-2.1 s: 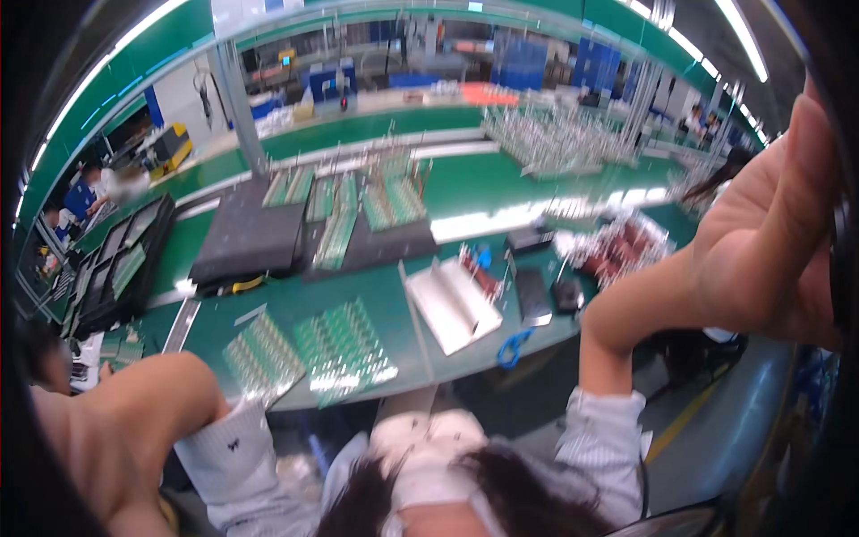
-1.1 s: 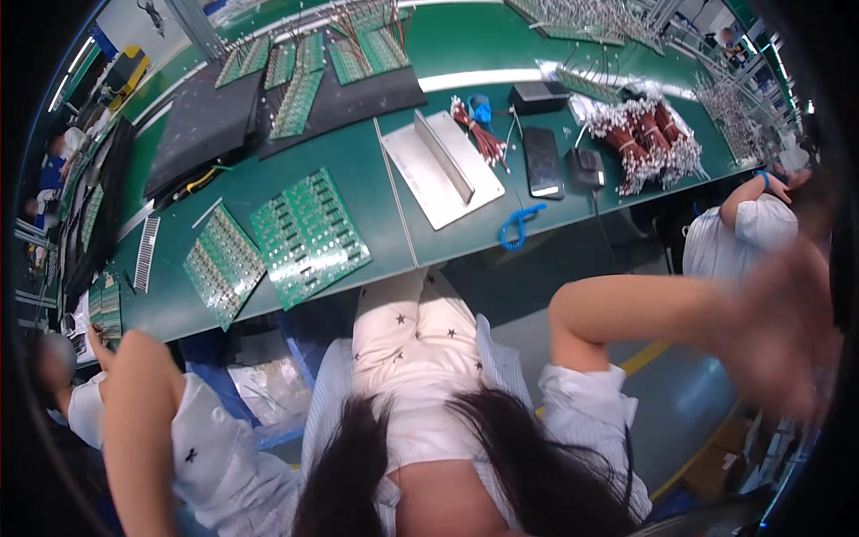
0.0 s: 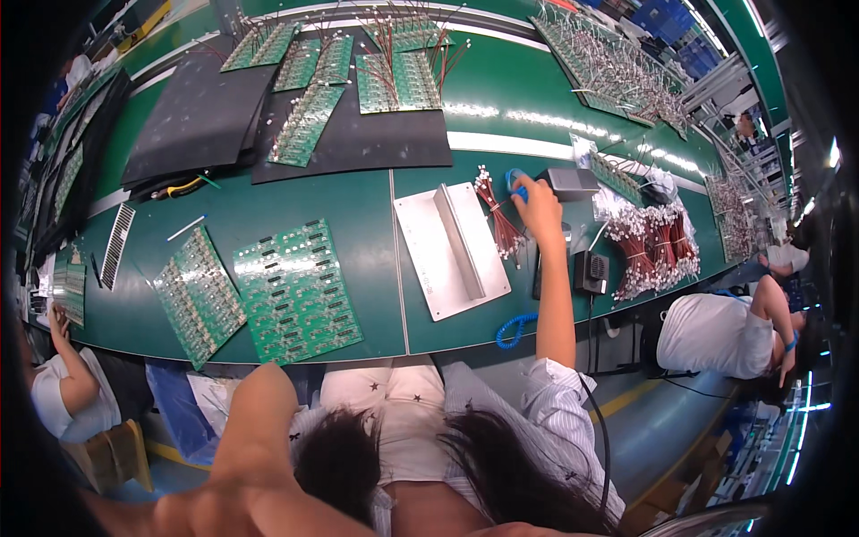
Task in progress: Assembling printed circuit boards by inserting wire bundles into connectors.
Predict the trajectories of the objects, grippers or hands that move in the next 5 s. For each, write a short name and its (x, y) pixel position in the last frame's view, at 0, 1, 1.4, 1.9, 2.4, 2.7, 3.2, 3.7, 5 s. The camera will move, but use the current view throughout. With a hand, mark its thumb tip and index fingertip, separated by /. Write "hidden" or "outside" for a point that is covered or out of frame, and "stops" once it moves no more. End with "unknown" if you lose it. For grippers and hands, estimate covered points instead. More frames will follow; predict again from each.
blue anti-static wrist strap: (517, 185) (537, 471) (430, 445) (436, 449) (454, 376) (447, 385) (470, 418) (515, 441) (493, 373)
left hand: (228, 494)/(263, 482) (366, 382)/(390, 359) (415, 339)/(426, 328) (429, 321)/(428, 316) (430, 369)/(412, 313) (446, 362)/(423, 319) (440, 394)/(442, 382) (462, 413)/(475, 393) (452, 363)/(450, 357)
right hand: (517, 200)/(522, 190) (524, 371)/(555, 308) (491, 381)/(513, 368) (485, 368)/(443, 366) (439, 334)/(439, 314) (447, 344)/(446, 324) (509, 390)/(444, 312) (549, 379)/(562, 218) (391, 199)/(380, 189)

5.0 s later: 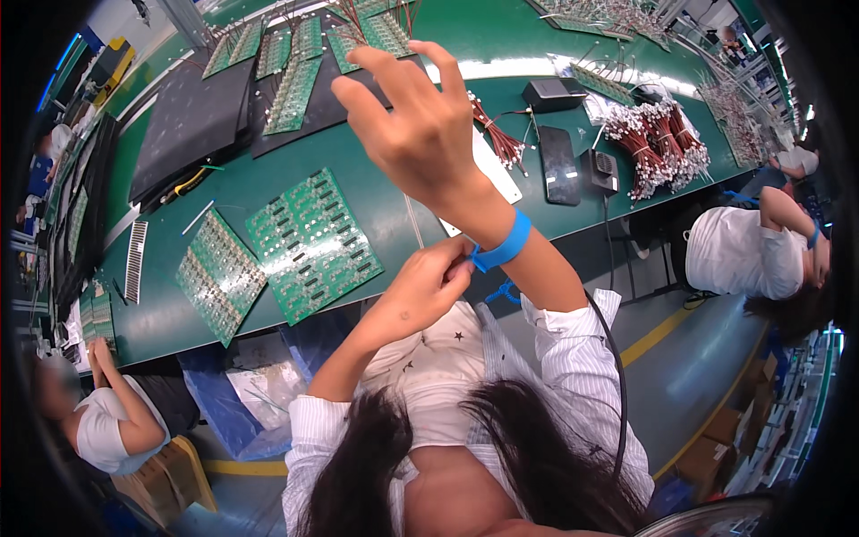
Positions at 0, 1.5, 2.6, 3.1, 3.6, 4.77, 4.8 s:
green circuit board panel: (313, 244) (313, 244) (313, 244) (316, 231) (347, 222) (507, 117) (503, 116)
blue anti-static wrist strap: (502, 246) (483, 279) hidden hidden hidden hidden hidden
left hand: (469, 268)/(467, 265) (469, 293)/(462, 305) (326, 319)/(311, 294) (333, 303)/(321, 279) (303, 270)/(314, 253) (468, 187)/(458, 151) (469, 187)/(460, 151)
right hand: (364, 100)/(351, 90) (336, 228)/(329, 222) (433, 172)/(433, 148) (374, 199)/(373, 187) (431, 177)/(419, 167) (550, 171)/(555, 166) (547, 171)/(552, 165)

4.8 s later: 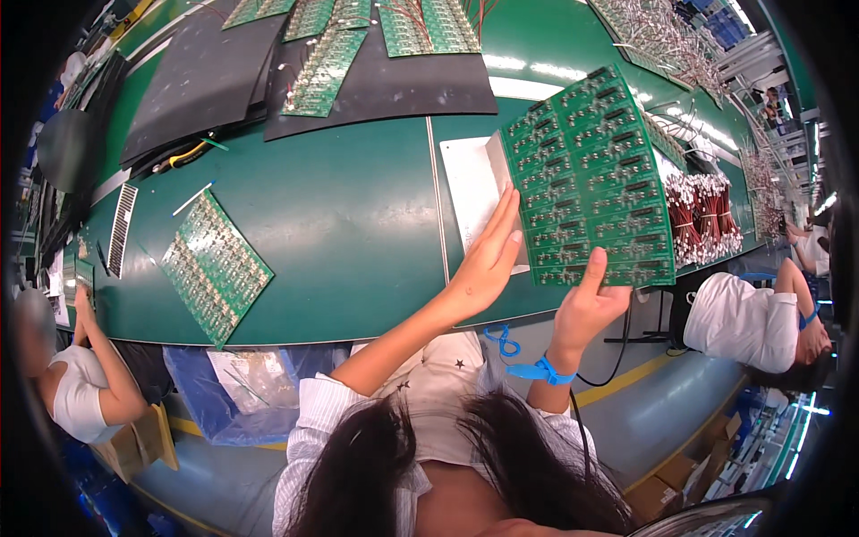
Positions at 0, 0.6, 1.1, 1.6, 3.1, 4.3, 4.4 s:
green circuit board panel: (582, 181) (580, 169) (577, 168) (578, 168) (467, 222) (589, 184) (591, 186)
left hand: (515, 237)/(513, 192) (518, 236)/(515, 192) (519, 234)/(518, 188) (511, 242)/(518, 196) (382, 100)/(387, 146) (534, 177)/(537, 165) (545, 183)/(545, 179)
right hand: (605, 250)/(609, 240) (595, 241)/(600, 230) (591, 237)/(598, 224) (614, 231)/(612, 223) (499, 269)/(494, 258) (633, 222)/(612, 201) (637, 228)/(616, 204)

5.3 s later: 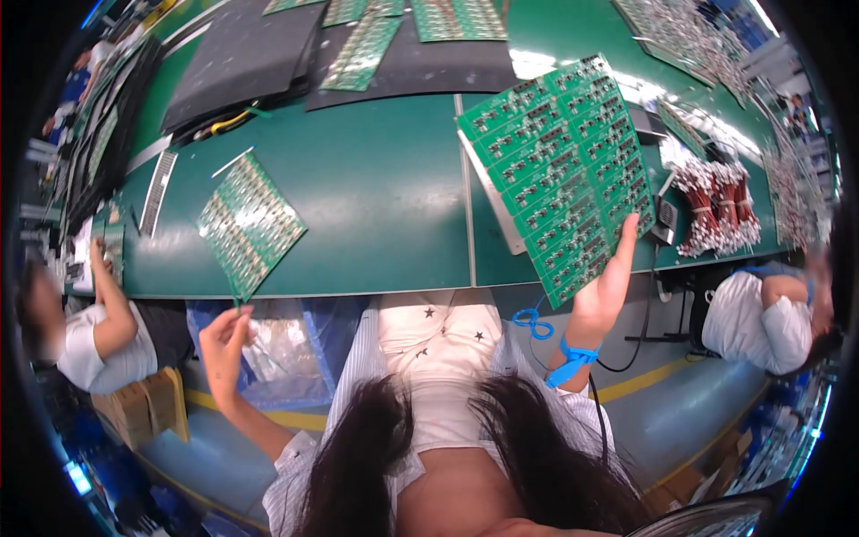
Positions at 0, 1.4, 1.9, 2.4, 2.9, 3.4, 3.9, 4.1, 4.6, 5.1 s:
green circuit board panel: (561, 172) (632, 155) (601, 147) (595, 143) (540, 152) (475, 188) (595, 145) (577, 154) (628, 160) (623, 181)
left hand: (249, 320)/(252, 315) (690, 140)/(682, 136) (575, 41)/(582, 62) (561, 45)/(572, 59) (499, 33)/(517, 68) (423, 72)/(429, 106) (482, 89)/(492, 89) (510, 111)/(510, 110) (505, 119)/(512, 104) (557, 155)/(563, 149)
right hand: (633, 219)/(609, 193) (641, 203)/(664, 183) (612, 195)/(615, 190) (606, 187)/(610, 186) (560, 200)/(568, 189) (515, 228)/(509, 210) (609, 184)/(613, 177) (612, 186)/(603, 172) (656, 209)/(643, 186) (656, 230)/(647, 208)

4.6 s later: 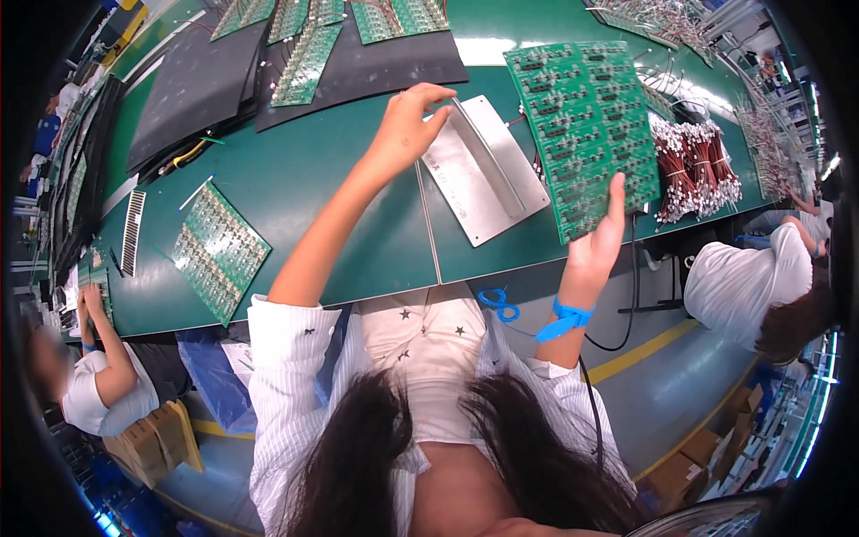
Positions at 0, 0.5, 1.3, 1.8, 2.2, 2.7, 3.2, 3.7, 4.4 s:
green circuit board panel: (585, 132) (584, 154) (517, 155) (384, 182) (375, 194) (374, 181) (372, 193) (372, 197) (337, 204)
green circuit board panel: (220, 251) (220, 251) (220, 251) (220, 251) (220, 251) (220, 251) (224, 241) (187, 208) (198, 105)
thin green circuit board edge strip: hidden hidden (474, 202) (329, 336) (238, 375) hidden hidden hidden hidden
left hand: (451, 109)/(457, 93) (502, 138)/(511, 131) (450, 177)/(449, 185) (283, 321)/(289, 313) (212, 387)/(214, 386) (240, 302)/(210, 302) (207, 296)/(211, 283) (162, 256)/(166, 244) (176, 134)/(182, 131)
right hand: (621, 179)/(605, 157) (625, 200)/(613, 179) (587, 192)/(560, 171) (483, 204)/(460, 176) (429, 187)/(429, 172) (427, 173)/(423, 162) (440, 192)/(450, 173) (442, 195)/(449, 184) (405, 203)/(410, 209)

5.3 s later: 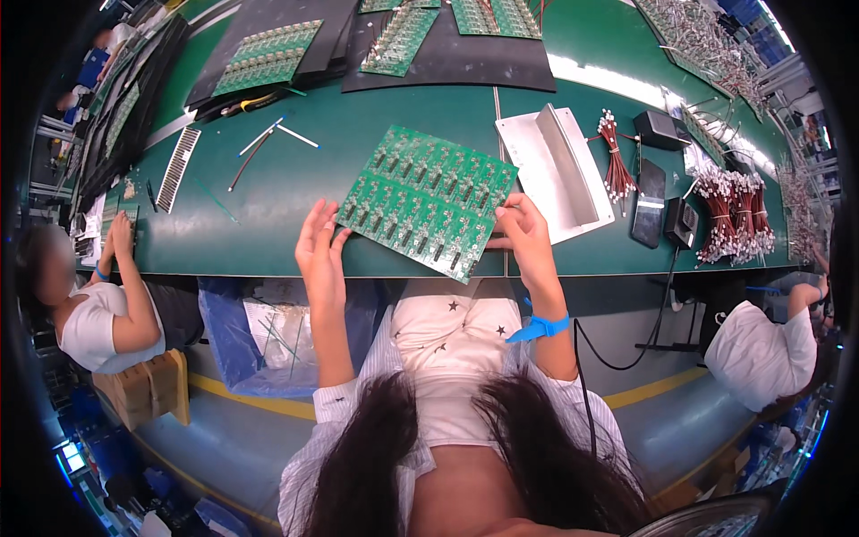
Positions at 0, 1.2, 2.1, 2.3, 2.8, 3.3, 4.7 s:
green circuit board panel: (427, 199) (433, 185) (441, 182) stops
small bundle of red wires with white connectors: (616, 160) (616, 160) (616, 160) (612, 148) (633, 127) (378, 228) (348, 239)
left hand: (327, 222)/(324, 201) (365, 208)/(367, 184) (406, 249)/(368, 191) (406, 247)/(371, 191) (435, 251)/(408, 193) (388, 220)/(403, 233) (350, 227)/(361, 235)
right hand: (499, 209)/(497, 207) (511, 208)/(513, 189) (579, 195)/(585, 178) (620, 165)/(627, 162) (623, 163)/(617, 160) (608, 139)/(605, 125) (633, 142)/(630, 130)

